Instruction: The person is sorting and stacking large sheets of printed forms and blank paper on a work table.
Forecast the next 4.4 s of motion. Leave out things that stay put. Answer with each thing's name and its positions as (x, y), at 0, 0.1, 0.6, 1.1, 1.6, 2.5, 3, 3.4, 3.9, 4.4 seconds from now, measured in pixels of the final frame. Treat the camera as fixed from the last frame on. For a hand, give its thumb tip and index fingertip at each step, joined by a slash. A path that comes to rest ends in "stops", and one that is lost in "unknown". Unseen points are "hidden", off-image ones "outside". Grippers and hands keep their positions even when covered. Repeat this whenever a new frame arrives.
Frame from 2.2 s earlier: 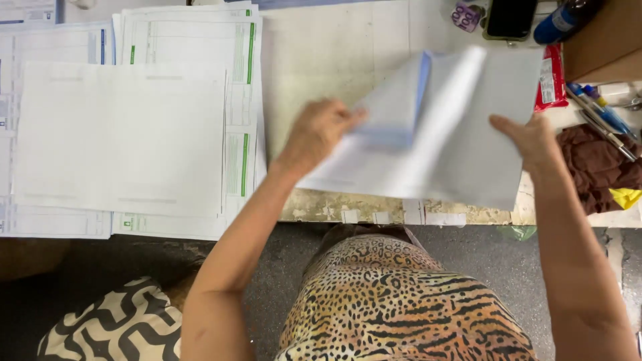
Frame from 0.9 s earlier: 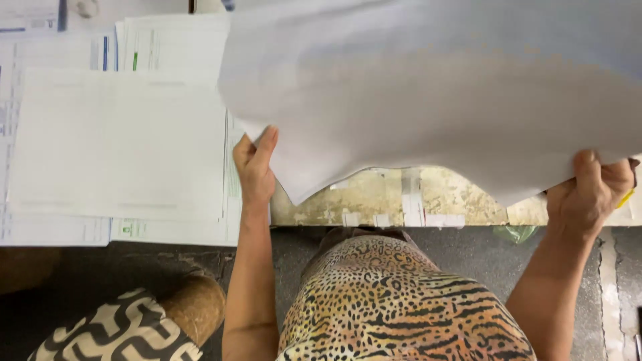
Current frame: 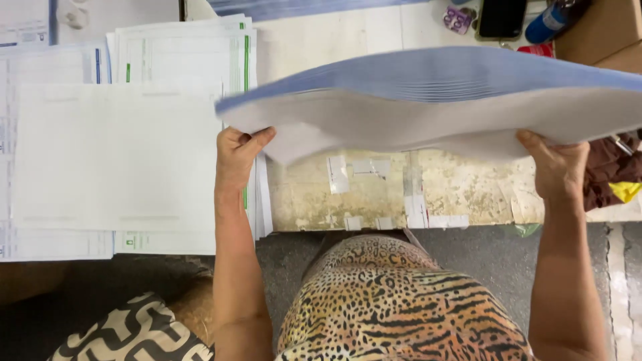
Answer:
sheaf of large white sheets with blue edges: (416, 105) (421, 102) (390, 147) (402, 138) (423, 104) (424, 92) (418, 124) (414, 142) (405, 149) (414, 113)
left hand: (274, 129)/(272, 119) (278, 117)/(278, 108) (323, 134)/(319, 103) (332, 131)/(316, 122) (276, 125)/(276, 139) (281, 91)/(274, 80) (368, 89)/(374, 72) (316, 108)/(304, 104) (297, 124)/(293, 111) (285, 133)/(284, 125)
right hand: (527, 138)/(537, 123) (537, 127)/(541, 120) (489, 166)/(483, 144) (474, 130)/(492, 114) (575, 130)/(584, 119) (551, 124)/(559, 111) unknown

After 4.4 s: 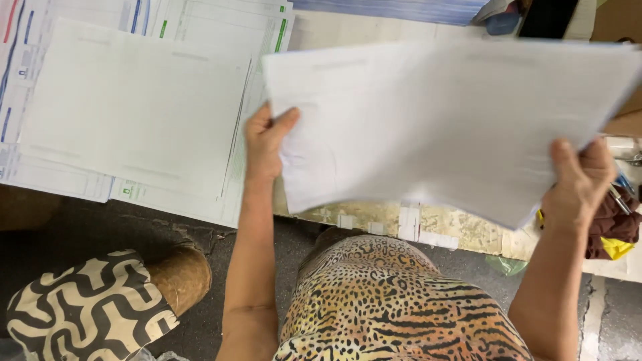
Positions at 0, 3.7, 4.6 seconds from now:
sheaf of large white sheets with blue edges: (426, 125) outside (381, 174)
left hand: (298, 117)/(297, 108) outside (311, 152)/(323, 128)

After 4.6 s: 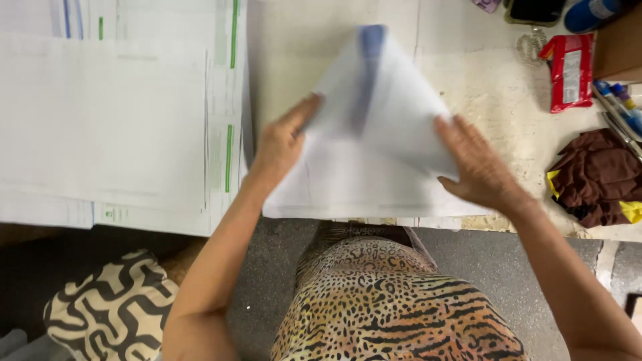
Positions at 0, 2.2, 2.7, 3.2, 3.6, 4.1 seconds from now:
sheaf of large white sheets with blue edges: (373, 140) (391, 121) (395, 120) (387, 130) (399, 125) (386, 128)
left hand: (296, 130)/(303, 102) (331, 208)/(328, 201) (328, 203)/(331, 199) (282, 192)/(298, 178) (331, 197)/(318, 163) (328, 93)/(321, 69)
right hand: (446, 172)/(437, 124) (353, 42)/outside (485, 173)/(471, 170) (441, 192)/(461, 157) (465, 115)/(472, 108) (437, 92)/(443, 72)

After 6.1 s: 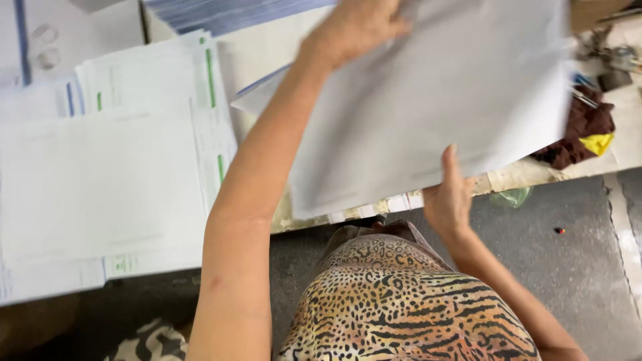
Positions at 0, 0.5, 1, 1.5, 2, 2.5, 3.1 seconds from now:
sheaf of large white sheets with blue edges: (426, 105) (406, 152) (410, 149) (411, 142) (405, 86) (387, 94) (370, 96)
left hand: (409, 47)/(409, 27) (416, 97)/(422, 92) (307, 108)/(299, 100) (302, 114)/(298, 108) (236, 131)/(212, 110) (236, 124)/(220, 108) (245, 129)/(233, 110)
right hand: (450, 149)/(442, 140) (511, 133)/(541, 105) (502, 105)/(501, 97) (500, 93)/(499, 87) (574, 76)/(585, 50) (520, 81)/(525, 58) (469, 92)/(478, 81)

